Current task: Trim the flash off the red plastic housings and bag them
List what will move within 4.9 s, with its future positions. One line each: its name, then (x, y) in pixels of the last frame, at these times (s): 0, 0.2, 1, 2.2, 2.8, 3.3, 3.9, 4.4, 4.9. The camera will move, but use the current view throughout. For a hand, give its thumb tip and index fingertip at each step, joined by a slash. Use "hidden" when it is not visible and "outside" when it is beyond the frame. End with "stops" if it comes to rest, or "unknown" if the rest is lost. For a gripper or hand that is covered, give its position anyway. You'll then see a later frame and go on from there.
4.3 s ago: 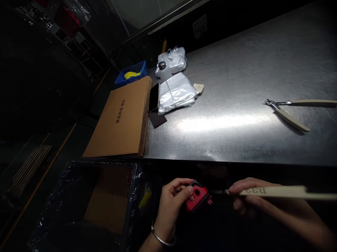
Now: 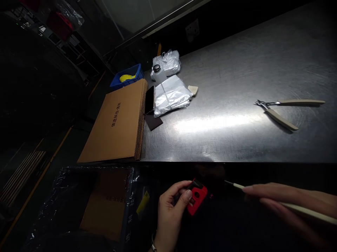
red and black plastic housing: (196, 197) (196, 199) (198, 198) (206, 197) (220, 194) (233, 191) (233, 190) (205, 183) (208, 196)
left hand: (191, 189)/(193, 184) (192, 188)/(193, 185) (193, 187)/(192, 184) (178, 189)/(172, 170) unknown

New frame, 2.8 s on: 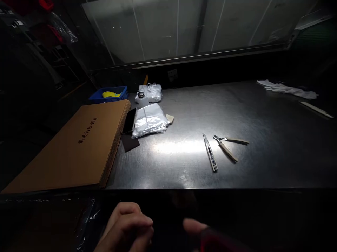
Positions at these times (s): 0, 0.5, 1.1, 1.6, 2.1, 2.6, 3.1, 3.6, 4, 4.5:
red and black plastic housing: (187, 228) (198, 223) (197, 221) (172, 217) (174, 232) (170, 227) (168, 226) (168, 225) (169, 228) (169, 228)

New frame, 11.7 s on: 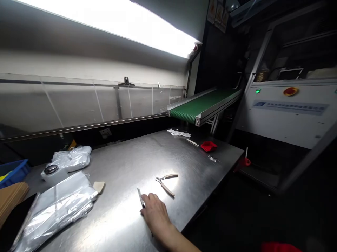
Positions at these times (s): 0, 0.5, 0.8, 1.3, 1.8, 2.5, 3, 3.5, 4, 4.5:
red and black plastic housing: hidden hidden hidden outside outside outside outside outside (118, 229) (119, 229)
beige utility knife: (142, 202) (149, 208) outside outside outside outside outside (143, 195) stops
right hand: (139, 209)/(141, 201) (141, 208)/(143, 195) (149, 248)/(141, 241) outside unknown

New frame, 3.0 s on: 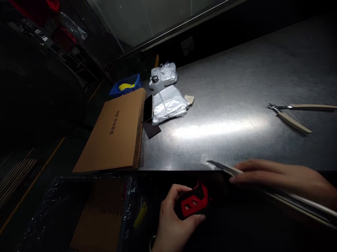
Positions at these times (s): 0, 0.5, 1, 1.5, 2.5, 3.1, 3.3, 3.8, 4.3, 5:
red and black plastic housing: (193, 202) (196, 172) (214, 132) (214, 133) (214, 133) (214, 133) (214, 133) (214, 133) (208, 104) (200, 105)
beige utility knife: (269, 190) (253, 114) stops
left hand: (202, 218)/(193, 194) (191, 184)/(183, 157) (176, 102)/(174, 102) (172, 100)/(171, 101) (173, 100)/(172, 99) (169, 98)/(170, 101) (172, 99)/(172, 101) (168, 96)/(167, 95) (180, 97)/(180, 99) (173, 97)/(173, 99)
right hand: (242, 179)/(226, 180) (228, 185)/(208, 148) (220, 142)/(215, 136) (194, 95)/(192, 93) (182, 98)/(183, 98) (179, 104)/(179, 103) (174, 101)/(176, 101) (211, 104)/(205, 95) (213, 107)/(206, 109) (196, 110)/(196, 111)

